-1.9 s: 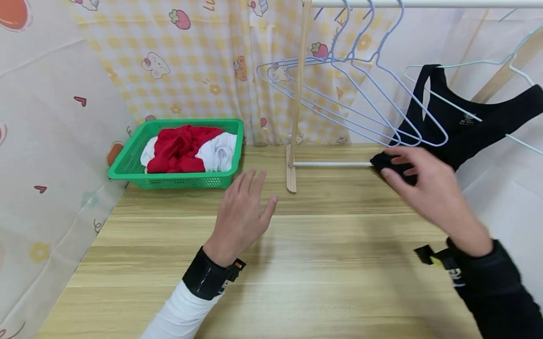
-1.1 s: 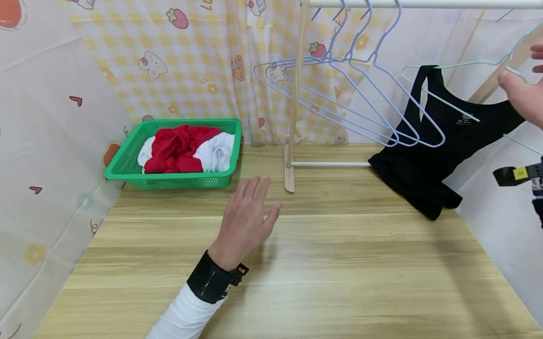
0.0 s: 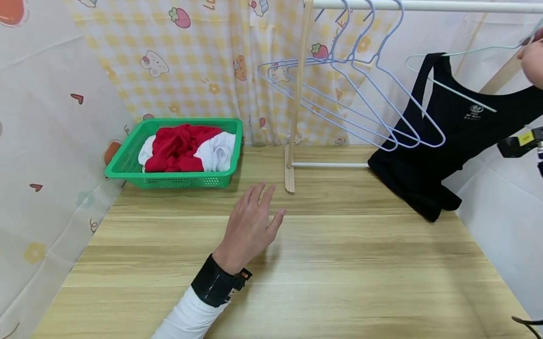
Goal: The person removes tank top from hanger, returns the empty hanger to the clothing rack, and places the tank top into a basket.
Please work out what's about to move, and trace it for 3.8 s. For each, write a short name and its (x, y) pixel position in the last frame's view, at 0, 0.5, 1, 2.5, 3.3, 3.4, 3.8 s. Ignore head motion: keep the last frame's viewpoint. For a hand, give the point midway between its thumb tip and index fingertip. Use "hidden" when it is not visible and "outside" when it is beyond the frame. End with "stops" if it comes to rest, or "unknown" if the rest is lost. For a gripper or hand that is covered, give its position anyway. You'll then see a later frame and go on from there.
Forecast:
black tank top: hidden hidden (445, 174) (339, 201) (328, 220) (328, 220) (335, 218)
mint green wire hanger: hidden hidden (500, 143) (344, 186) (338, 185) (345, 183) (355, 187)
left hand: (275, 199) (274, 199) (274, 197) (266, 186) (253, 179) (246, 178) (232, 174)

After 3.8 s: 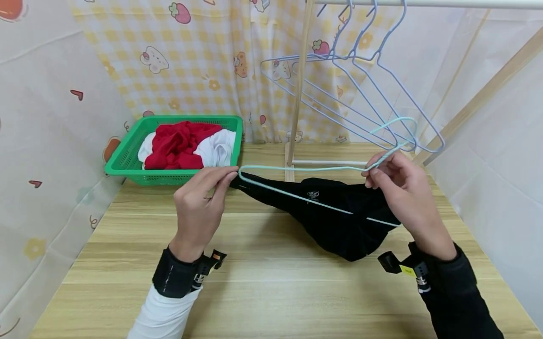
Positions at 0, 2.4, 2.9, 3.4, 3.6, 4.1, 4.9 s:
mint green wire hanger: (356, 186) hidden hidden hidden (419, 68) (395, 92) (399, 98)
left hand: (232, 173) (271, 197) (274, 198) (276, 200) (277, 201) (279, 200) (275, 194)

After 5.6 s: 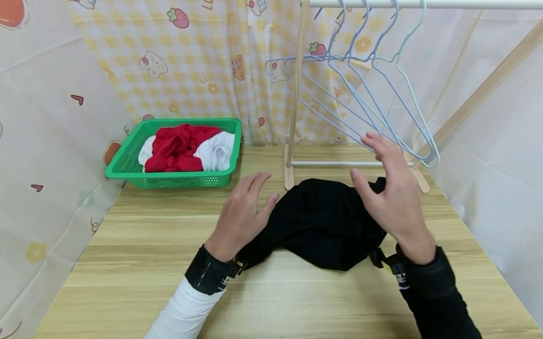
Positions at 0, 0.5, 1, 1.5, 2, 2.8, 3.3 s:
black tank top: (329, 222) (329, 222) (329, 222) (329, 222) (342, 232) (329, 220) (295, 186)
left hand: (271, 185) (290, 178) (338, 198) (351, 223) (343, 220) (327, 209) (305, 173)
right hand: (357, 153) (347, 176) (362, 183) (369, 185) (364, 184) (367, 185) (372, 184)

